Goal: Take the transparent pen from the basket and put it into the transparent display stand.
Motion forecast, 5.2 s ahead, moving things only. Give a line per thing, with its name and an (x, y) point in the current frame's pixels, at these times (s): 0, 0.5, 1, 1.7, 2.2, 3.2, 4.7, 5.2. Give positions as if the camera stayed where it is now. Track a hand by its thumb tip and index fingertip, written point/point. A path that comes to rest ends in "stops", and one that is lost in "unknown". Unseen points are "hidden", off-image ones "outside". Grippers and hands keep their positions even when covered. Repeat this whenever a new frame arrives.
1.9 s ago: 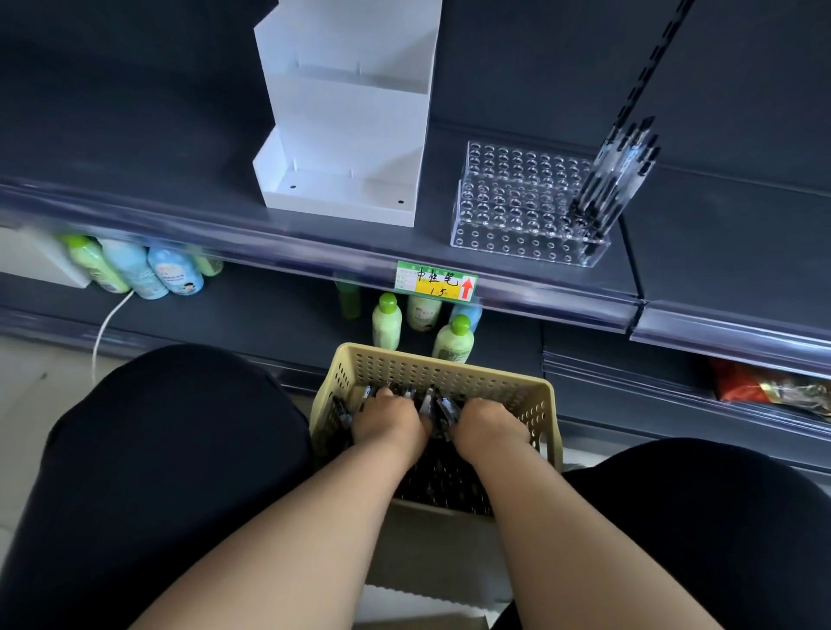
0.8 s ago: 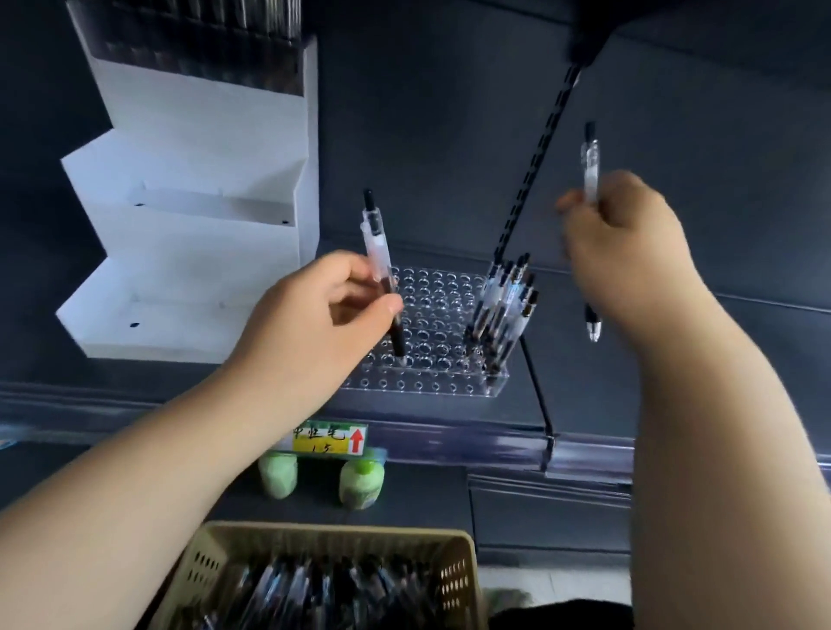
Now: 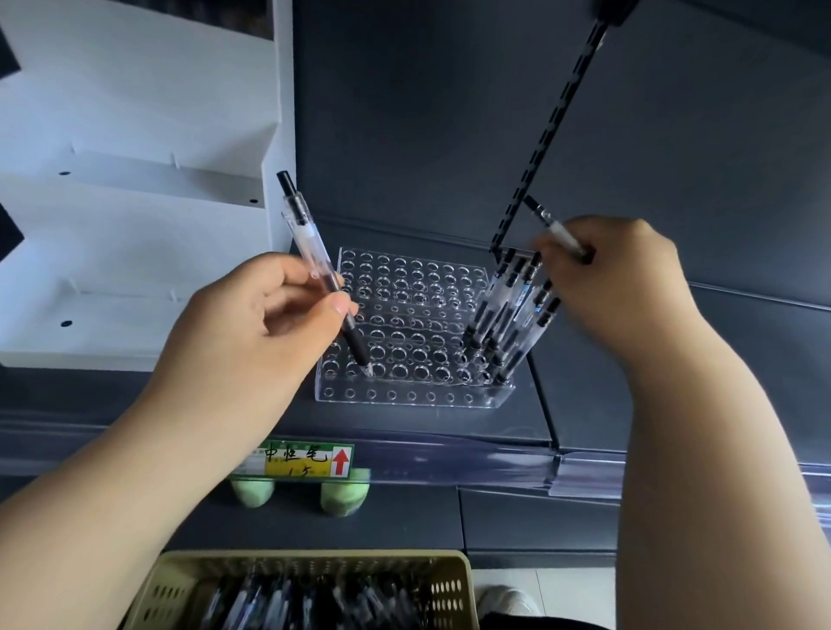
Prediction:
transparent pen with black grip: (575, 247) (593, 250) (583, 254) (574, 258) (554, 248) (562, 242) (526, 247) (507, 288)
transparent pen with black grip: (325, 273) (325, 274) (337, 282) (342, 288) (341, 289) (342, 288) (378, 287) (380, 289)
left hand: (348, 300)/(345, 285) (352, 301)/(349, 292) (360, 309)/(362, 300) (365, 312)/(364, 305) (364, 315)/(363, 302) (367, 312)/(363, 307) (402, 319)/(404, 289) (399, 319)/(404, 291)
right hand: (553, 239)/(533, 247) (578, 258)/(541, 249) (569, 259)/(527, 246) (563, 261)/(534, 265) (543, 253)/(503, 238) (544, 242)/(526, 248) (566, 174)/(574, 161) (539, 236)/(539, 232)

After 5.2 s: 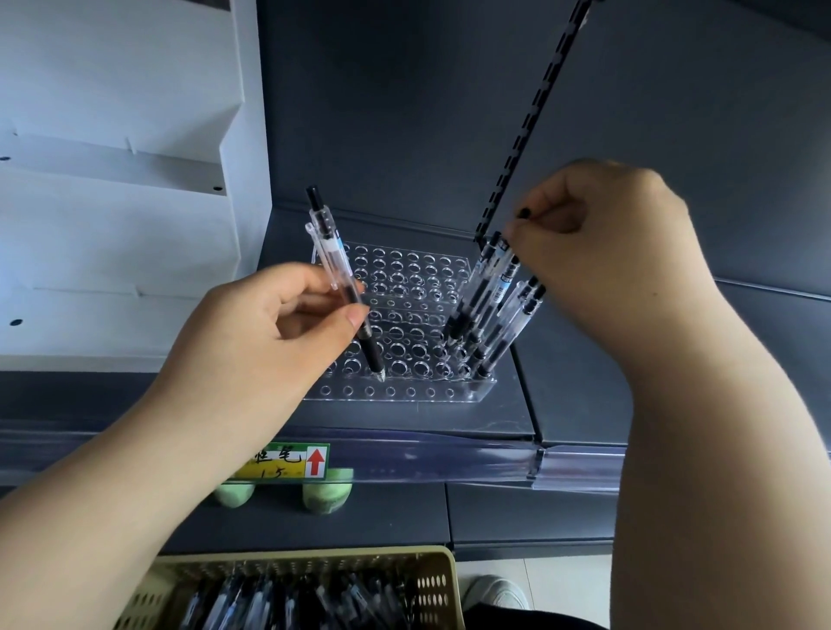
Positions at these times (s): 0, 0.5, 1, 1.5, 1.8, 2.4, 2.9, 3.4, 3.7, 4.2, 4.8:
transparent pen with black grip: (483, 279) (476, 300) (483, 311) hidden hidden hidden hidden hidden hidden hidden hidden
transparent pen with black grip: (345, 282) (347, 283) (347, 280) (469, 291) (488, 317) (475, 330) hidden hidden hidden hidden hidden
left hand: (366, 314)/(372, 283) (366, 315)/(374, 285) (388, 313)/(374, 281) (472, 320)/(475, 294) (489, 340)/(491, 323) (471, 356)/(461, 332) (313, 565)/(326, 517) outside outside (254, 610)/(230, 607) outside
right hand: (516, 223)/(515, 219) (504, 249)/(499, 253) (528, 267)/(516, 275) (524, 238)/(523, 245) (544, 242)/(542, 251) (529, 268)/(520, 274) (401, 521)/(392, 498) outside outside outside/(310, 625) outside

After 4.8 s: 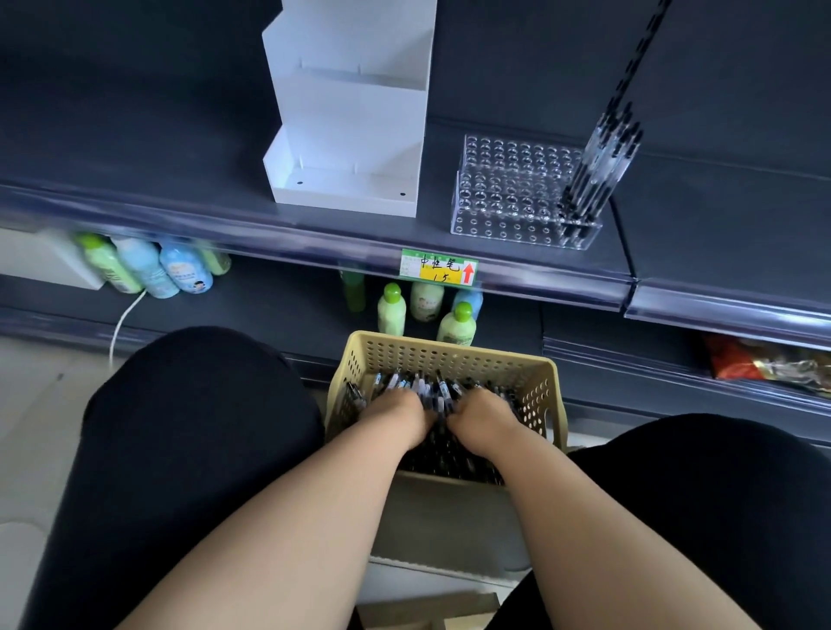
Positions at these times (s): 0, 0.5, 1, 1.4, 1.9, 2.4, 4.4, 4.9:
transparent pen with black grip: (445, 396) (475, 371) (509, 320) (562, 195) (609, 50) (600, 87) (576, 127) (599, 108)
transparent pen with black grip: hidden (425, 381) (453, 317) (454, 192) (506, 92) (478, 118) (524, 124) (582, 140)
left hand: (431, 409)/(403, 407) (432, 378)/(416, 388) (465, 342)/(458, 320) (482, 218)/(472, 194) (519, 127)/(525, 63) (490, 114)/(488, 104) (540, 115)/(535, 105) (596, 143)/(600, 123)
right hand: (450, 416)/(458, 427) (461, 391)/(476, 388) (499, 325)/(497, 323) (566, 180)/(565, 190) (634, 39)/(628, 34) (616, 78)/(614, 64) (603, 94)/(588, 103) (644, 77)/(624, 93)

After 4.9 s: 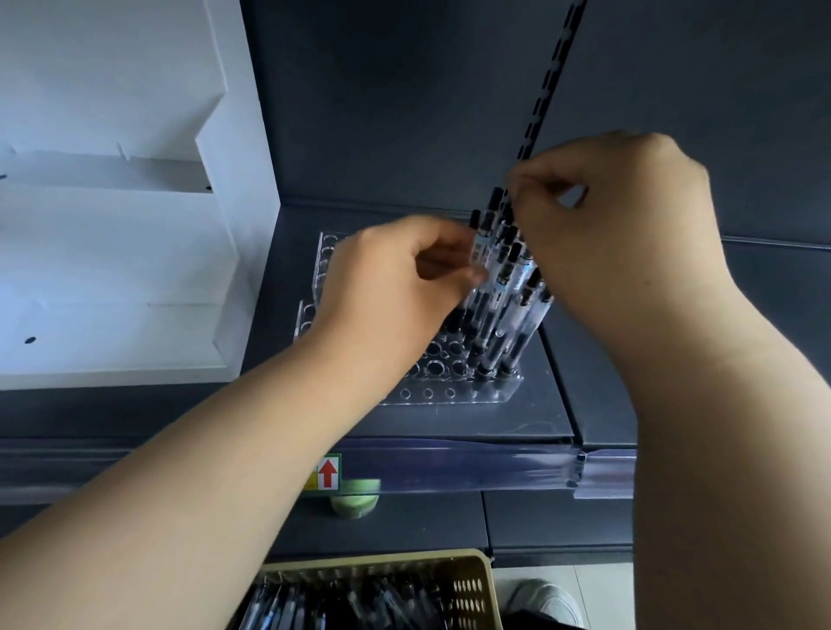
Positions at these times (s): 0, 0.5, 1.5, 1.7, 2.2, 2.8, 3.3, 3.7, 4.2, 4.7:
transparent pen with black grip: hidden hidden hidden hidden hidden outside (494, 356) (534, 202) (502, 269) (483, 266)
transparent pen with black grip: hidden hidden hidden hidden hidden (307, 627) (313, 407) (309, 286) (336, 294) (320, 281)
left hand: (490, 271)/(491, 249) (484, 293)/(470, 281) outside outside outside/(311, 613) outside/(309, 623) (356, 426)/(327, 396) (315, 278)/(325, 254) (357, 299)/(343, 269) (336, 288)/(322, 257)
right hand: (547, 180)/(521, 199) (551, 180)/(516, 191) outside outside outside/(391, 612) outside (489, 317)/(513, 275) (591, 133)/(587, 113) (537, 189)/(510, 200) (509, 190)/(491, 182)

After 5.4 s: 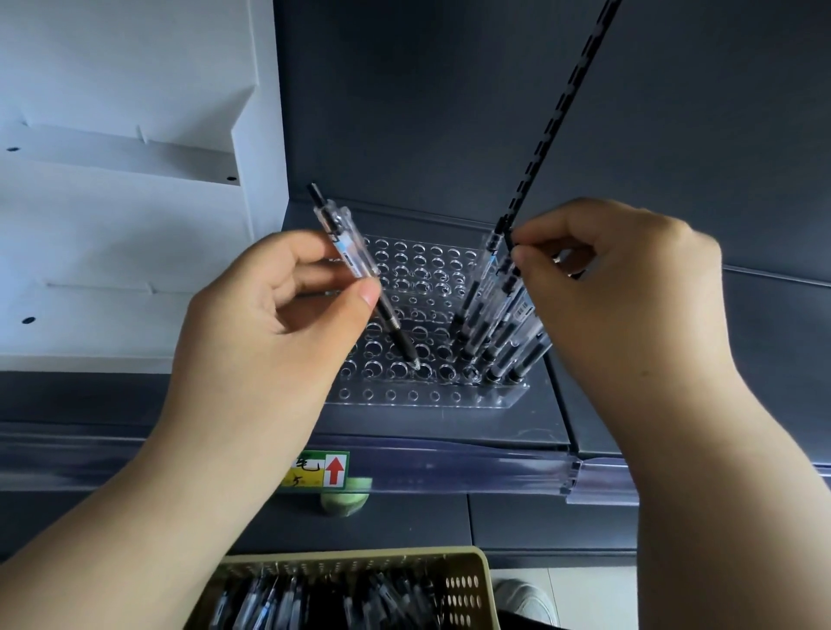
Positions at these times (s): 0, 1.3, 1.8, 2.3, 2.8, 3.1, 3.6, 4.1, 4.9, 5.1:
transparent pen with black grip: (365, 275) (490, 324) hidden hidden hidden hidden hidden hidden hidden hidden
transparent pen with black grip: hidden hidden hidden hidden hidden hidden hidden outside (537, 481) (553, 237)
transparent pen with black grip: hidden hidden hidden hidden hidden hidden (276, 613) outside (234, 485) (300, 302)
left hand: (380, 280)/(377, 246) (485, 351)/(478, 333) (363, 485)/(366, 452) outside outside outside (270, 609)/(260, 617) outside (300, 514)/(266, 474) (347, 321)/(324, 290)
right hand: (528, 242)/(504, 236) (561, 229)/(539, 208) (436, 430)/(413, 416) outside outside outside outside outside (522, 443)/(558, 401) (539, 195)/(540, 194)

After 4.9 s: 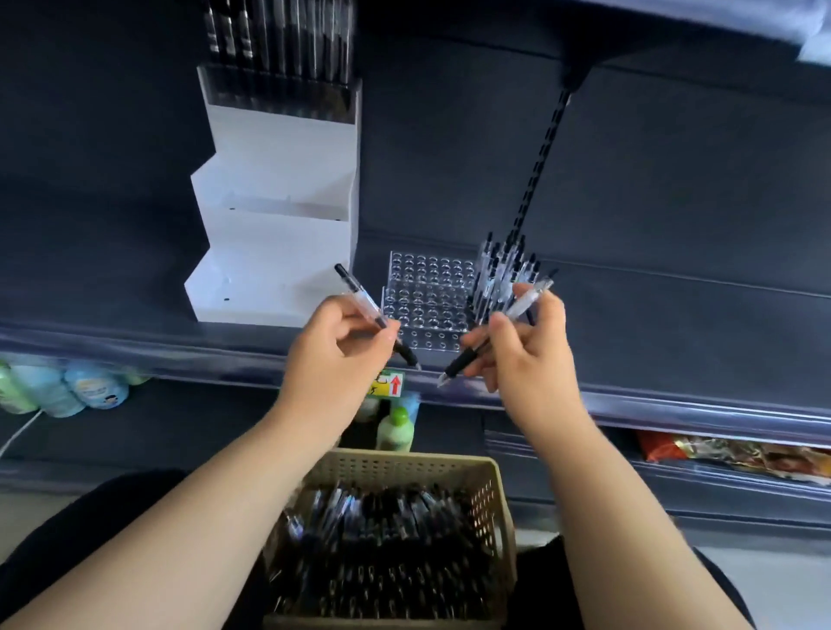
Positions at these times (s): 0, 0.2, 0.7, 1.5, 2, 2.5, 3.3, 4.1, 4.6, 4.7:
transparent pen with black grip: (497, 329) (496, 226) (516, 187) (475, 229) (473, 244) (467, 257) (464, 266) hidden hidden hidden
transparent pen with black grip: (378, 316) (398, 256) (394, 226) (404, 239) (399, 236) (397, 235) (420, 235) (482, 246) (481, 271) (478, 269)
left hand: (402, 327)/(388, 315) (416, 263)/(407, 252) (406, 238)/(405, 228) (419, 251)/(418, 238) (413, 248)/(415, 235) (412, 247)/(411, 239) (434, 247)/(431, 234) (477, 264)/(480, 255) (475, 283)/(472, 280) (472, 283)/(470, 282)
right hand: (490, 314)/(503, 291) (489, 211)/(488, 210) (517, 170)/(529, 154) (485, 200)/(479, 203) (476, 217)/(474, 202) (470, 233)/(469, 213) (474, 233)/(468, 228) (500, 219)/(490, 206) (496, 219)/(481, 207) (496, 220)/(482, 208)

